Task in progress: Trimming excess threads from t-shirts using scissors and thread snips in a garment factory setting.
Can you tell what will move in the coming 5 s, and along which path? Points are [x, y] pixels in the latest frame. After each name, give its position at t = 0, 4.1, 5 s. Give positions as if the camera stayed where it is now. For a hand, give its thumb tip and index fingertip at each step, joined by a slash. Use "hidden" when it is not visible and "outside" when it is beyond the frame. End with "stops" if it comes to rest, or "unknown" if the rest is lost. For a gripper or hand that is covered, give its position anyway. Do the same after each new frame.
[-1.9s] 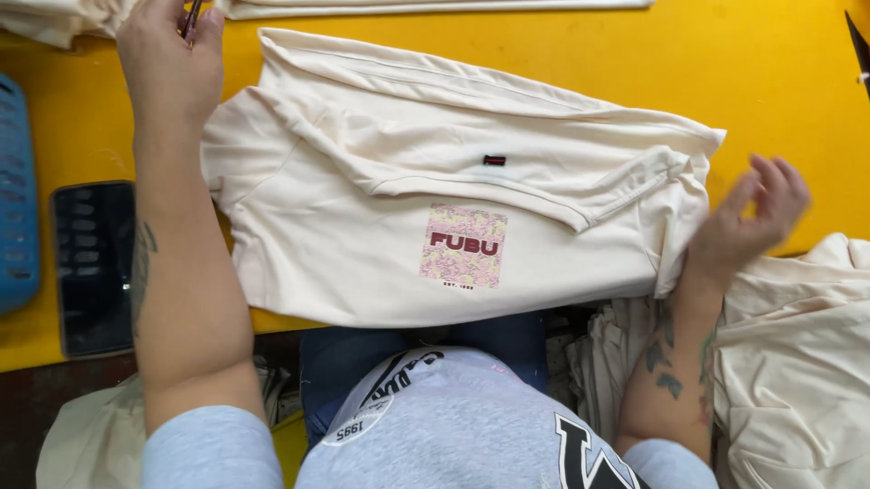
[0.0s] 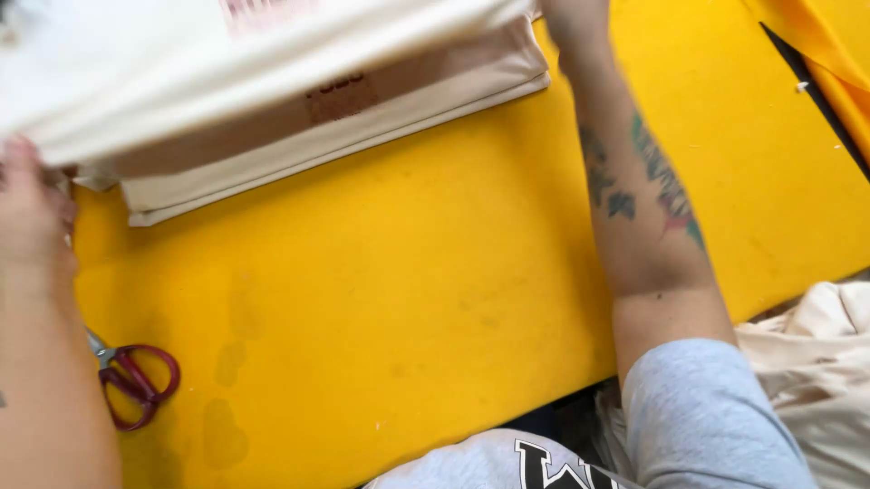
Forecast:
cream t-shirt with FUBU print: [231, 54] [342, 93] hidden
cream t-shirt: hidden [370, 253] [365, 290]
left hand: [36, 165]/[29, 162] outside [286, 397]/[274, 366]
right hand: [527, 3]/[537, 9] [318, 53]/[307, 24] [462, 394]/[494, 401]

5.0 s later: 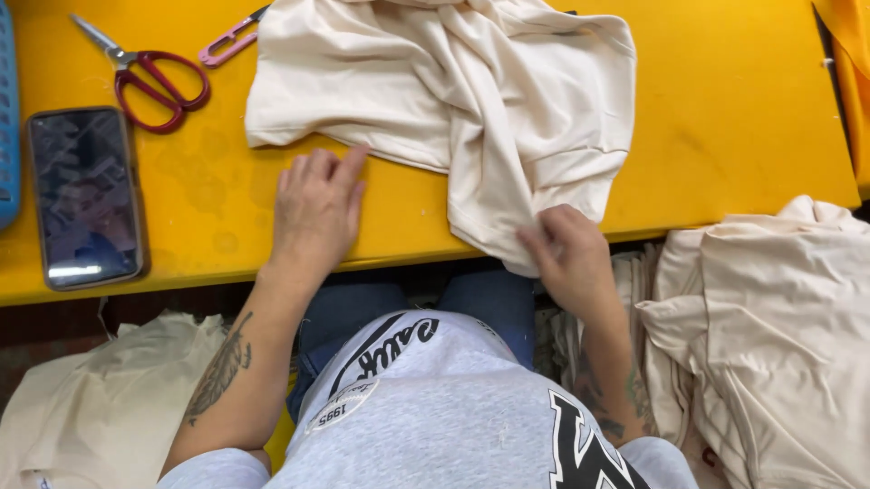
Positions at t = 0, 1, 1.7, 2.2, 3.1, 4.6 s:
cream t-shirt: [462, 109] [567, 15] [460, 109] [456, 119] [461, 114] [448, 58]
left hand: [361, 186]/[364, 146] outside/[164, 4] [250, 121]/[227, 132] [237, 130]/[229, 118] [219, 131]/[220, 124] [177, 101]/[181, 78]
right hand: [522, 230]/[546, 244] [808, 74]/[789, 59] [662, 180]/[662, 179] [675, 156]/[677, 165] [680, 168]/[680, 177] [732, 102]/[715, 84]

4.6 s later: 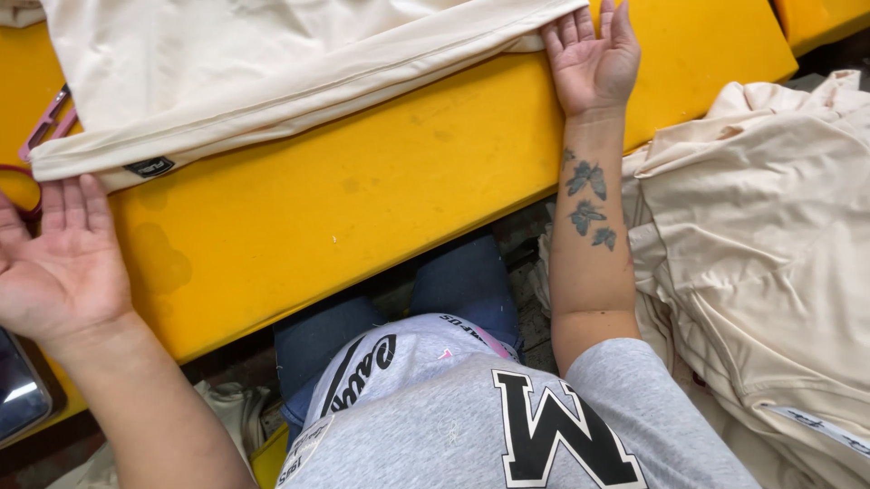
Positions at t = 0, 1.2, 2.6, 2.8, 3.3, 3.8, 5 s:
cream t-shirt: [285, 68] [295, 81] [364, 89] [364, 79] [369, 79] [361, 79] [350, 88]
red-handled scissors: [16, 187] [16, 187] [16, 187] [16, 187] [28, 159] [121, 184] [199, 202]
left hand: outside outside/[20, 178] [117, 148]/[102, 130] [19, 135]/outside [40, 199]/outside [122, 240]/[97, 234] [160, 258]/[163, 222]
right hand: [624, 8]/outside [265, 142]/[249, 140] [277, 184]/[266, 164] [275, 196]/[273, 159] [262, 196]/[282, 138] [262, 185]/[293, 120] [265, 183]/[279, 133]

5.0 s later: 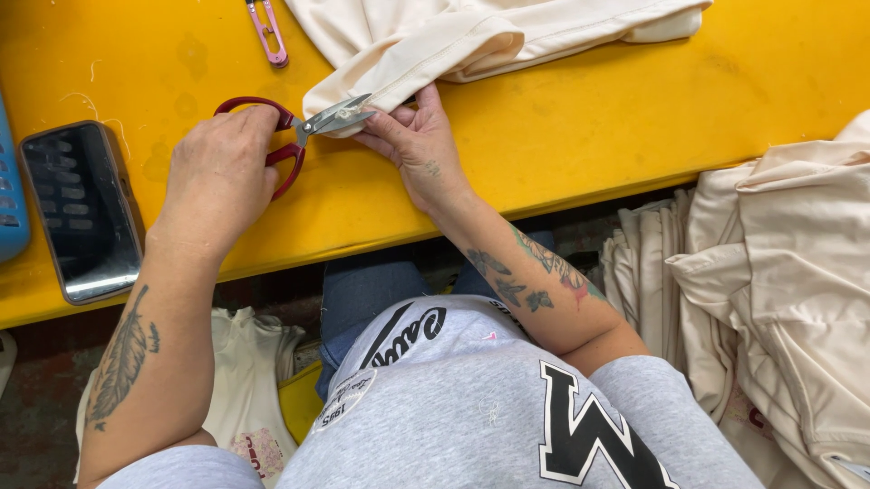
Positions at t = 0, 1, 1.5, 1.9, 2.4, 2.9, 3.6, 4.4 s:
left hand: [261, 165]/[271, 132] [257, 176]/[266, 134] [252, 171]/[264, 134] [250, 168]/[259, 138] [252, 172]/[263, 134] [258, 166]/[270, 125] [249, 164]/[257, 126] [254, 170]/[251, 131]

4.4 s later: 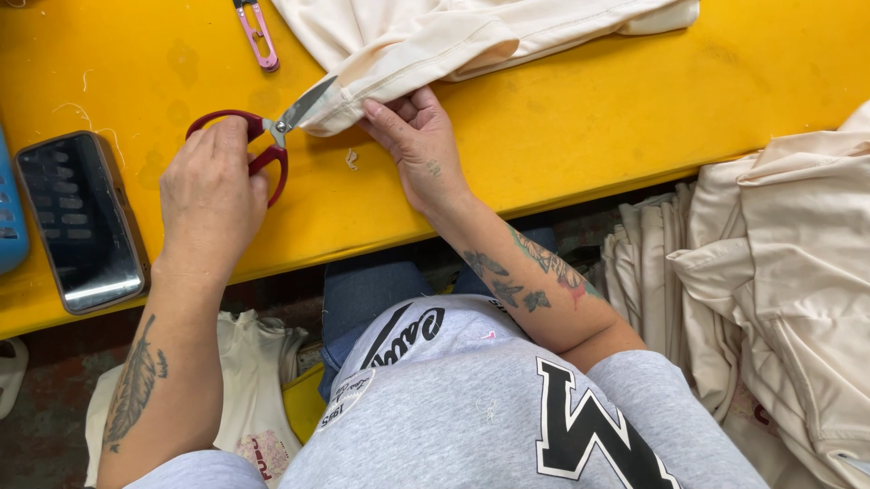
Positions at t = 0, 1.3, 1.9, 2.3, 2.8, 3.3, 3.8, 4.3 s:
red-handled scissors: [272, 136] [306, 123] [305, 129] [306, 118] [314, 114] [302, 116] [314, 109] [335, 113]
left hand: [248, 176]/[244, 137] [273, 157]/[280, 123] [274, 163]/[277, 131] [276, 156]/[283, 118] [282, 149]/[290, 113] [275, 149]/[277, 119] [292, 148]/[292, 106] [298, 150]/[307, 113]
right hand: [371, 106]/[381, 73] [376, 109]/[379, 89] [393, 89]/[395, 68] [387, 99]/[388, 79] [382, 102]/[382, 87] [415, 82]/[417, 64] [427, 82]/[424, 64] [411, 95]/[409, 72]

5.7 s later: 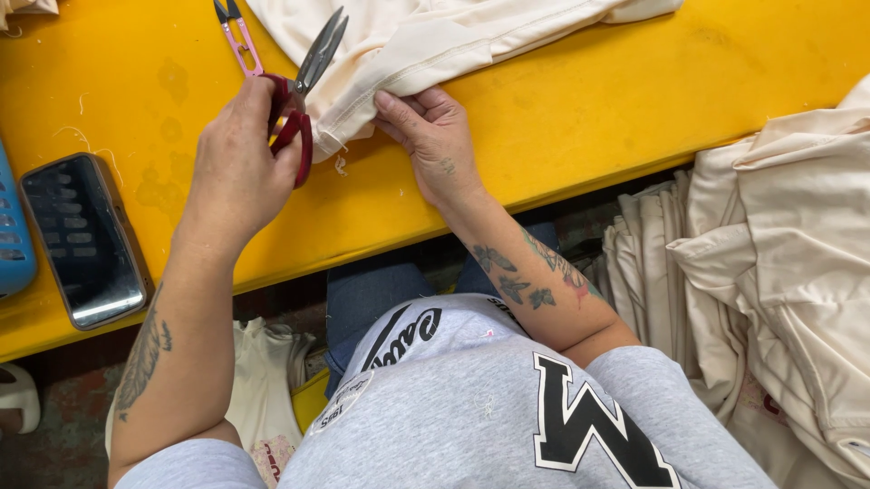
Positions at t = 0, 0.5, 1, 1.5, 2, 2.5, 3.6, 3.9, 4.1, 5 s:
cream t-shirt: [432, 34] [434, 36] [428, 37] [427, 37] [428, 37] [429, 40] [429, 38] [427, 37] [427, 39] outside
red-handled scissors: [295, 98] [307, 109] [298, 126] [291, 131] [296, 136] [293, 137] [298, 131] [271, 143] [258, 148] [287, 121]
left hand: [297, 137]/[287, 107] [301, 144]/[293, 111] [268, 167]/[275, 120] [262, 171]/[266, 125] [263, 176]/[276, 130] [259, 174]/[267, 134] [287, 165]/[283, 132] [256, 184]/[248, 139] [237, 186]/[231, 142] [289, 152]/[266, 114]
right hand: [381, 102]/[380, 81] [383, 99]/[378, 79] [371, 120]/[373, 101] [366, 130]/[366, 110] [368, 130]/[363, 113] [364, 131]/[360, 110] [380, 103]/[374, 76] [373, 112]/[369, 85] [372, 115]/[363, 94] [336, 138]/[342, 121]

